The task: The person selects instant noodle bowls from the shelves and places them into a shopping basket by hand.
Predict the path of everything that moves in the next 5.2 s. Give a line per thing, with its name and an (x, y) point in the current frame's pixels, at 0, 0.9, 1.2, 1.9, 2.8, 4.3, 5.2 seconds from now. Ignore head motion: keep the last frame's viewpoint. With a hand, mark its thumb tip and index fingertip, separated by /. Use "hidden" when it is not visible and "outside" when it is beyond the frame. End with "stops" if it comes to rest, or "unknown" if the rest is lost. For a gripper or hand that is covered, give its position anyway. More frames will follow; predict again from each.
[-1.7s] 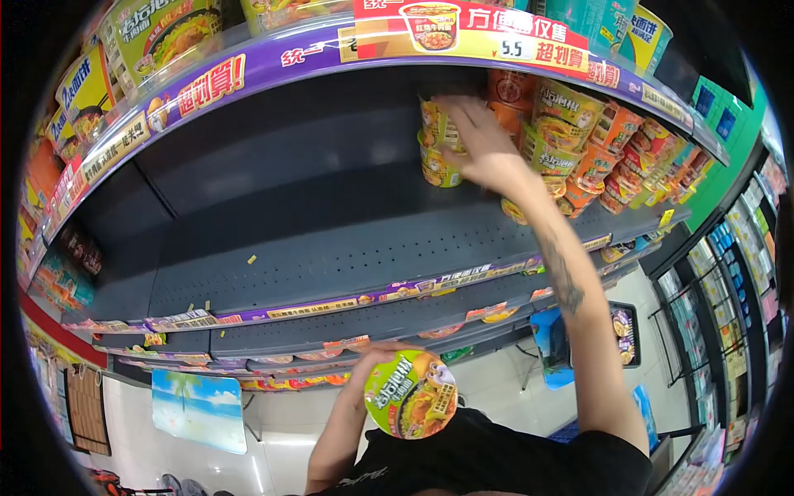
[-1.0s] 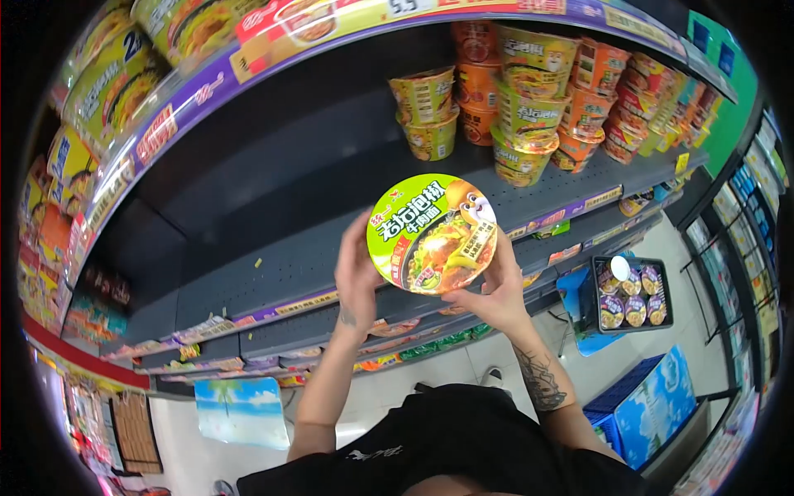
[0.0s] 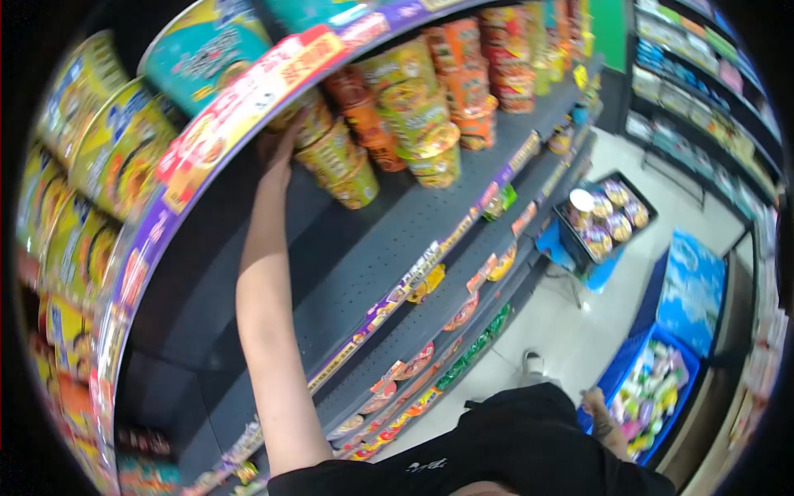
green instant noodle bowl: (301, 117) (327, 108) stops
purple instant noodle bowl: (579, 206) (579, 206) (579, 206) (583, 204) (595, 197) (628, 250) hidden
purple instant noodle bowl: (617, 227) (617, 227) (617, 227) (617, 227) (617, 227) (615, 225) (649, 205)
left hand: (306, 113)/(282, 108) (540, 256)/(537, 245) (529, 389)/(523, 390) (590, 212)/(579, 191) (585, 183)/(594, 190) (601, 236)/(609, 231) (623, 209)/(621, 204)
right hand: (579, 393)/(585, 392) (640, 363)/(637, 365) (643, 369)/(639, 374) (663, 335)/(653, 346) (639, 191)/(631, 186) (616, 237)/(610, 223) (668, 200)/(653, 184)

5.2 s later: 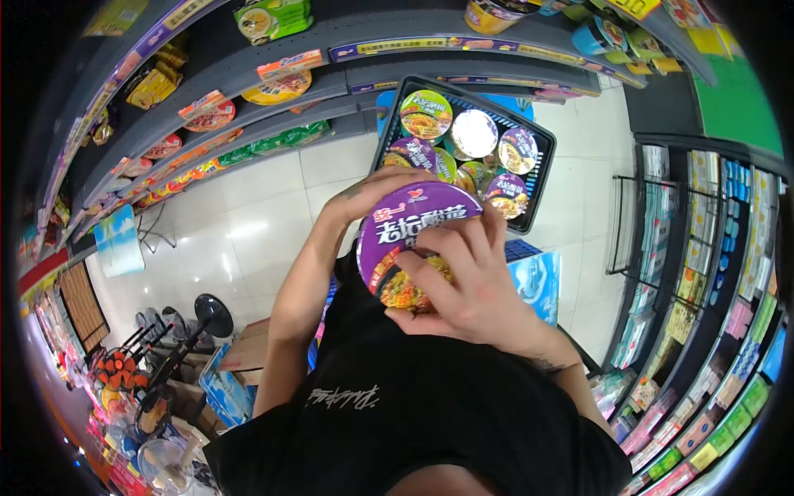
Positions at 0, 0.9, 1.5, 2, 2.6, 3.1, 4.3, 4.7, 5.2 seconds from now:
purple instant noodle bowl: (419, 248) (402, 249) (427, 239) hidden hidden hidden (134, 210) (124, 216) (111, 217)
purple instant noodle bowl: (506, 196) (504, 193) (582, 180) (460, 272) (312, 287) (169, 334) hidden hidden hidden
left hand: (408, 190)/(427, 179) (440, 184)/(452, 198) (438, 193)/(456, 182) (426, 186)/(449, 179) (286, 237)/(317, 215) (170, 299)/(175, 283) (114, 200)/(118, 187) (103, 202)/(110, 193) (105, 201)/(113, 194)
right hand: (402, 312)/(406, 261) (485, 206)/(515, 190) (571, 219)/(612, 175) (486, 383)/(505, 290) (337, 378)/(289, 353) (170, 375)/(149, 378) unknown

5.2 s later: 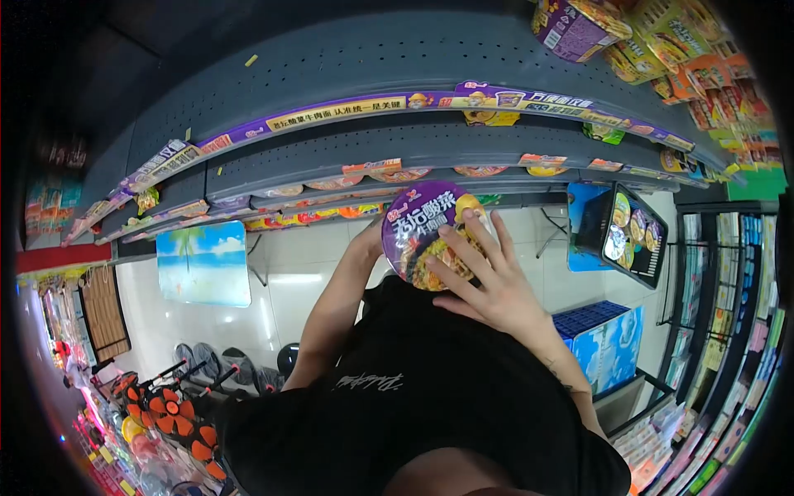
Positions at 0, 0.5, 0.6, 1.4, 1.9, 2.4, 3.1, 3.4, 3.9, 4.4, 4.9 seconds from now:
purple instant noodle bowl: hidden (427, 243) (431, 241) (435, 243) (442, 180) (505, 50) hidden hidden hidden hidden hidden
purple instant noodle bowl: (437, 234) (566, 157) (633, 78) outside outside stops
left hand: (422, 207)/(443, 203) (412, 203)/(430, 209) (418, 200)/(435, 208) (415, 201)/(433, 203) (392, 87)/(439, 93) (531, 165)/(480, 47) unknown
right hand: (449, 301)/(433, 258) (568, 246)/(596, 176) (645, 166)/(688, 94) unknown

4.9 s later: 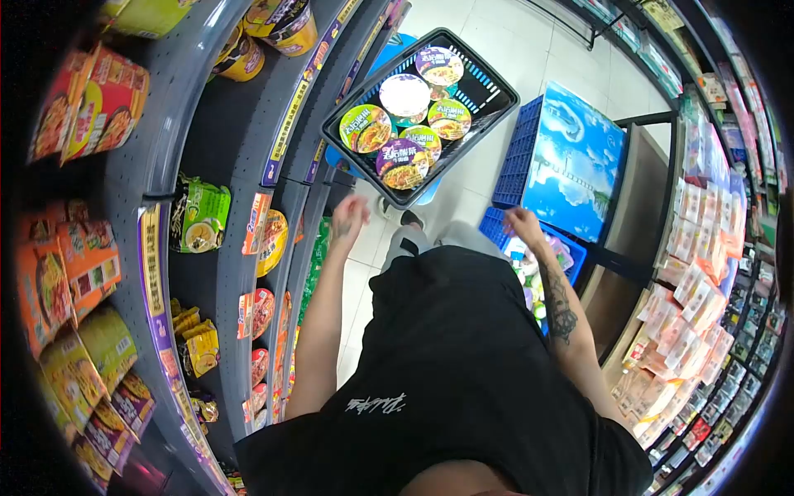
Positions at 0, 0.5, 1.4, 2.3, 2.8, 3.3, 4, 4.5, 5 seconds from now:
purple instant noodle bowl: (402, 165) (401, 162) (453, 132) (446, 134) (441, 131) (435, 127) (443, 128) hidden hidden
purple instant noodle bowl: (439, 66) (439, 66) (439, 66) (478, 35) (453, 130) (451, 168) (458, 169) (474, 135) hidden
purple instant noodle bowl: (404, 95) (404, 95) (404, 95) (404, 95) (404, 95) (404, 95) (400, 94) (493, 9) (541, 156)
left hand: (362, 204)/(365, 204) (385, 162)/(380, 153) (414, 104)/(427, 104) (407, 100)/(425, 102) (410, 107)/(421, 102) (412, 136)/(420, 124) (422, 125)/(435, 124) (448, 110)/(446, 95) (504, 137)/(481, 113)
right hand: (505, 212)/(502, 217) (424, 162)/(430, 153) (463, 89)/(466, 104) (514, 46)/(512, 60) (492, 100)/(515, 125) (418, 96)/(424, 107) (417, 94)/(420, 104) outside/(519, 15) (570, 117)/(583, 90)

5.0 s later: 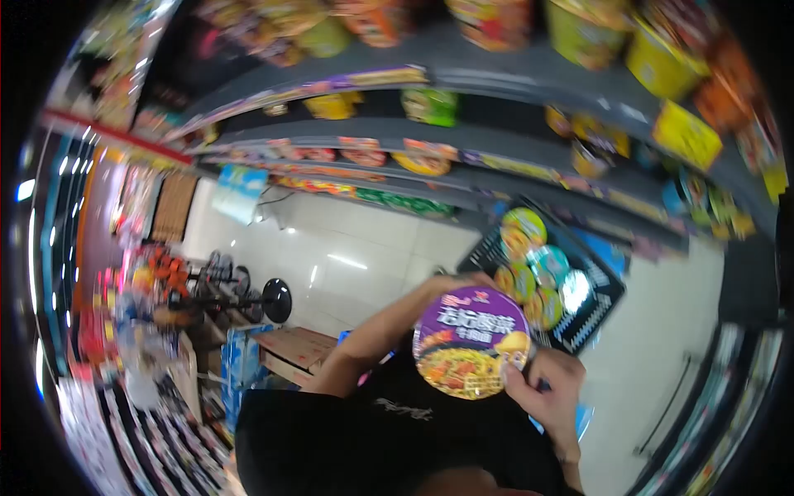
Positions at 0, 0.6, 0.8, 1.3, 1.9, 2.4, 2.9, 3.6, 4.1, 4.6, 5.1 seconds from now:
purple instant noodle bowl: hidden hidden hidden hidden hidden hidden (226, 174) (224, 167) (203, 154) (187, 137) (224, 29)
purple instant noodle bowl: (471, 342) (300, 304) (258, 314) (225, 306) (197, 215) (177, 151) (266, 37) stops
left hand: (491, 324)/(511, 307) (307, 290)/(318, 276) (266, 300)/(274, 288) (237, 294)/(243, 285) (206, 204)/(215, 196) (223, 170)/(232, 166) (227, 160)/(236, 157) (224, 150)/(234, 147) (214, 146)/(221, 142) (225, 146)/(236, 144) (230, 155)/(238, 156)
right hand: (508, 370)/(534, 382) (281, 348)/(261, 326) (243, 347)/(226, 332) (211, 317)/(199, 310) (183, 223)/(176, 215) (170, 162)/(164, 151) (252, 54)/(243, 37) (244, 47)/(237, 31) (185, 171)/(184, 154) (182, 153)/(178, 142) (225, 35)/(215, 20)

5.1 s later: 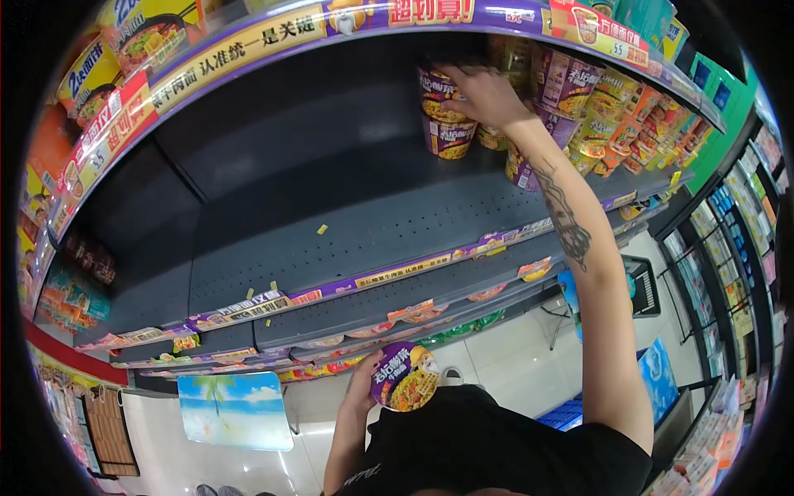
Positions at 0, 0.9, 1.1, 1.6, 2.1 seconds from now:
purple instant noodle bowl: (404, 377) (391, 336) (431, 296) (462, 233) (463, 57)
left hand: (379, 352)/(390, 348) (352, 292)/(376, 288) (370, 250)/(399, 236) (481, 296)/(435, 221) (475, 55)/(438, 25)
right hand: (449, 105)/(439, 65) (439, 370)/(437, 286) (447, 349)/(474, 260) (460, 307)/(519, 229) (472, 361)/(485, 334)

